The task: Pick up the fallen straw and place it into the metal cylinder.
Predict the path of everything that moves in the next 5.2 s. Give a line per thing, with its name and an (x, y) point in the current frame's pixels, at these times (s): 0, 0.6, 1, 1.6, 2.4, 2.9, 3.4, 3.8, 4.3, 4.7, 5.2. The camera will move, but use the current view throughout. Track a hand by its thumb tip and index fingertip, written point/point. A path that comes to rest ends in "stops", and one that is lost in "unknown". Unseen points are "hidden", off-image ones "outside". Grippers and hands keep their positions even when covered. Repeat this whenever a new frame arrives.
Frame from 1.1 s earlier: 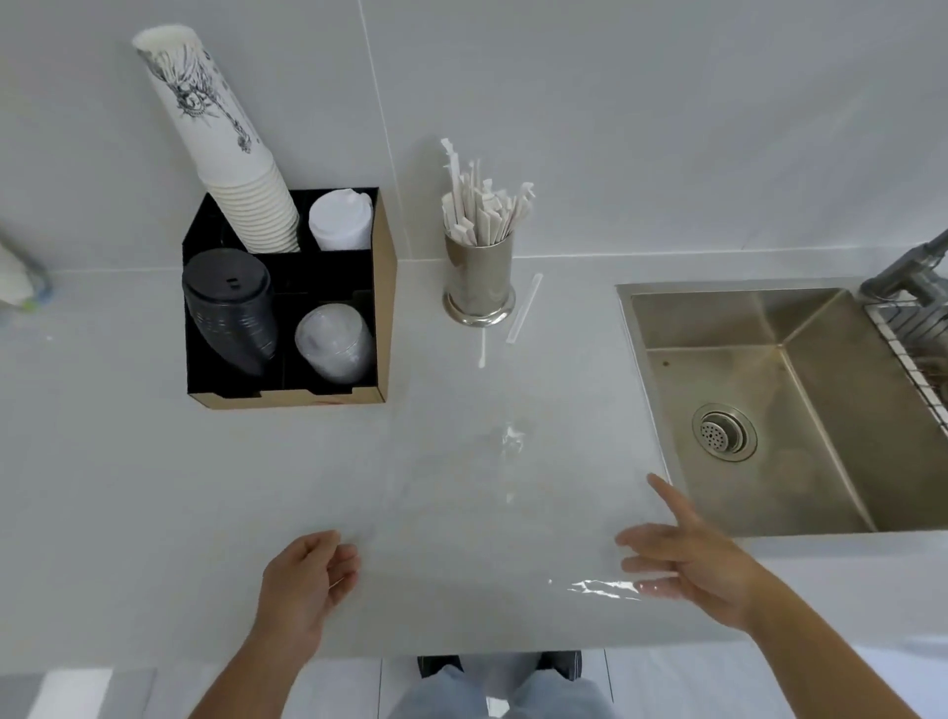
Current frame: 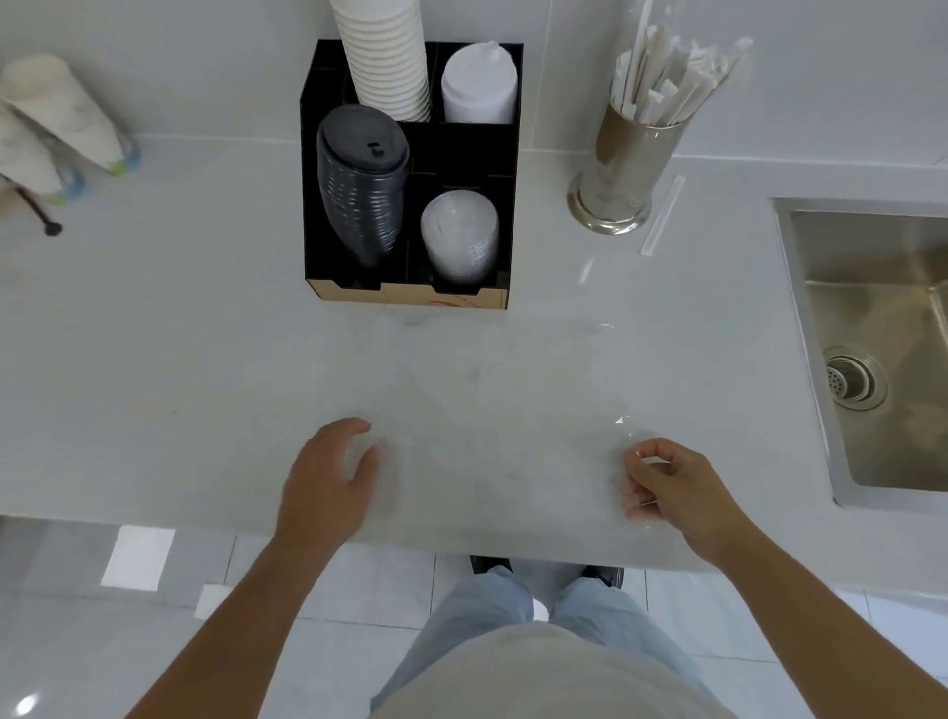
white paper-wrapped straw: (662, 216) (662, 216) (662, 216) (662, 216) (662, 216) (662, 216) (677, 222) (731, 158) outside outside (664, 67)
clear plastic sheet: (481, 437) (473, 440) (469, 439) (455, 404) (455, 404) (455, 404) (455, 404) (455, 404) hidden hidden hidden
left hand: (374, 449)/(370, 423) (474, 430)/(470, 380) (471, 434)/(461, 379) (472, 420)/(455, 377) (649, 272)/(637, 270) (654, 241)/(649, 241) (662, 250)/(663, 253) (697, 212)/(708, 200) (724, 45)/(763, 15) (695, 7)/outside (657, 56)/(672, 25)
right hand: (625, 463)/(624, 469) (619, 538)/(620, 517) (625, 545)/(624, 537) (684, 420)/(676, 415) (700, 207)/(698, 215) (692, 203)/(688, 218) (686, 205)/(689, 208) (758, 121)/(766, 117) outside outside (689, 54)/(688, 56)

